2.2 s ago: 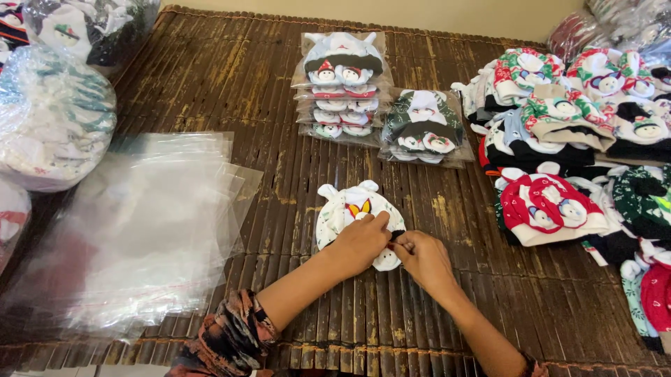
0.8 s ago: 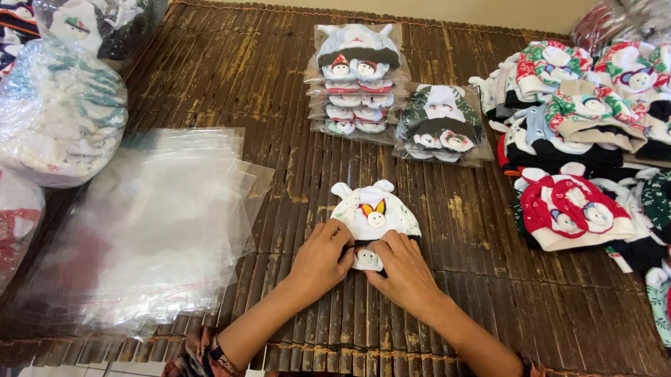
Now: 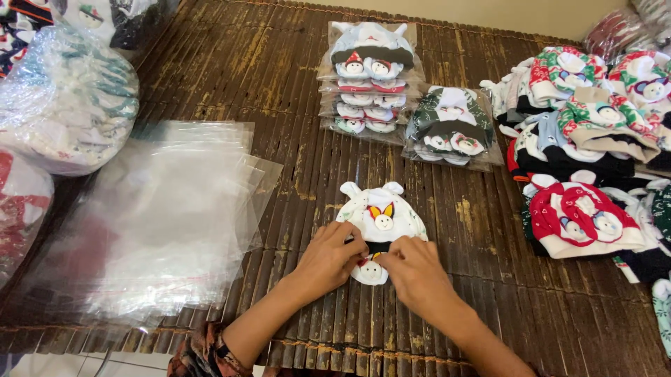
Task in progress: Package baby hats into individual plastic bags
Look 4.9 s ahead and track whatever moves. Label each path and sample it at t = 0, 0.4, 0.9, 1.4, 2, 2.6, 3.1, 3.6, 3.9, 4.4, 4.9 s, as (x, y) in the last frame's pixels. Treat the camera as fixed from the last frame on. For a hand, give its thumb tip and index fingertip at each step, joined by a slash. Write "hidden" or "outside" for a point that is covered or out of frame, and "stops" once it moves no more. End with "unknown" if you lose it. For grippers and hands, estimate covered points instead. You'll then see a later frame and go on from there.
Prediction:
white bunny baby hat with matching booties: (383, 230) (380, 230) (380, 230) (379, 231) (377, 230) (380, 229) (380, 229) (380, 229) (380, 229) (381, 237) (458, 289)
clear plastic bag: (178, 218) (178, 218) (178, 218) (178, 218) (178, 218) (180, 225) (312, 202) (347, 197) (342, 193) (344, 190) (355, 201)
left hand: (354, 258)/(361, 253) (365, 268)/(357, 259) (354, 259)/(358, 250) (348, 259)/(356, 255) (312, 243)/(318, 229) (197, 222)/(191, 225) (342, 213)/(333, 213) (354, 239)/(350, 239) (332, 222)/(332, 223) (332, 220)/(342, 220) (363, 233)/(367, 231)
right hand: (388, 263)/(378, 260) (382, 263)/(385, 259) (390, 252)/(387, 241) (414, 239)/(400, 235) (420, 248)/(419, 239) (426, 245)/(419, 239) (357, 233)/(351, 232) (410, 205)/(391, 222) (411, 227)/(422, 230) (393, 235)/(401, 227) (474, 283)/(476, 253)

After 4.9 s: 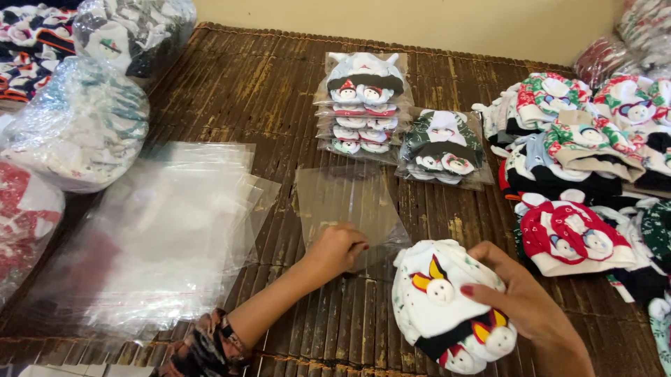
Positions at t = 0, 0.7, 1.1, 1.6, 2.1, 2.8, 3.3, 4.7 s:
white bunny baby hat with matching booties: (449, 301) (382, 276) (389, 277) (390, 271) (388, 270) (379, 269) (388, 259) (377, 231)
clear plastic bag: (350, 215) (352, 218) (334, 211) (340, 212) (346, 219) (348, 226) (369, 222) (363, 212)
left hand: (360, 247)/(364, 244) (365, 253)/(376, 242) (367, 229)/(378, 220) (389, 264)/(399, 246) (380, 264)/(388, 237) (379, 269)/(393, 243) (384, 289)/(409, 259) (352, 267)/(360, 251)
right hand: (468, 296)/(470, 266) (383, 272)/(390, 246) (369, 276)/(362, 250) (370, 288)/(372, 282) (416, 282)/(432, 267) (403, 265)/(405, 246) (422, 268)/(420, 258) (425, 257)/(419, 240)

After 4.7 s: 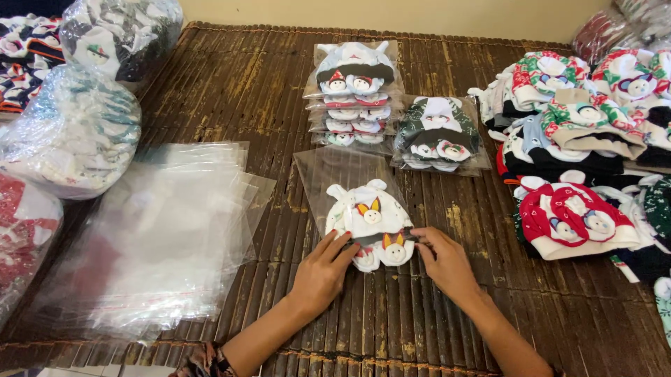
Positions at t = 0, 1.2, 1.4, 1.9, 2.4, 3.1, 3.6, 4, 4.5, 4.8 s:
white bunny baby hat with matching booties: (369, 224) (382, 255) (381, 255) (369, 231) (357, 212) (358, 209) (361, 209) (360, 211) (364, 204) (362, 211)
clear plastic bag: (354, 206) (369, 238) (371, 242) (365, 229) (360, 224) (364, 225) (367, 230) (366, 232) (367, 207) (364, 214)
left hand: (346, 262)/(354, 245) (364, 292)/(375, 280) (378, 287)/(385, 259) (374, 279)/(388, 256) (367, 277)/(380, 255) (323, 255)/(315, 220) (320, 253)/(312, 222) (321, 255)/(323, 256) (319, 233)/(319, 230) (315, 250)/(319, 245)
right hand: (420, 248)/(414, 232) (432, 294)/(435, 264) (399, 324)/(391, 314) (357, 279)/(349, 240) (339, 238)/(335, 217) (438, 236)/(429, 239) (422, 242)/(422, 246) (418, 236)/(417, 245) (426, 218)/(420, 221) (419, 247)/(411, 246)

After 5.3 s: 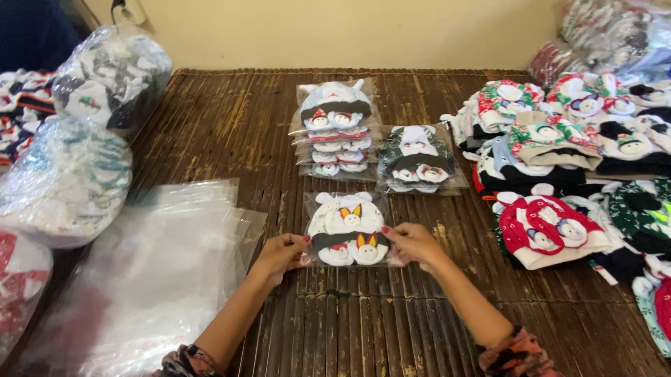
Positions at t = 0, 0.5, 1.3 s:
white bunny baby hat with matching booties: (349, 228) (395, 217) (425, 144)
clear plastic bag: (350, 230) (396, 226) (425, 149)
left hand: (310, 243)/(305, 244) (351, 235)/(345, 224) (417, 202)/(413, 173)
right hand: (385, 229)/(390, 234) (432, 229)/(448, 218) (462, 155)/(459, 143)

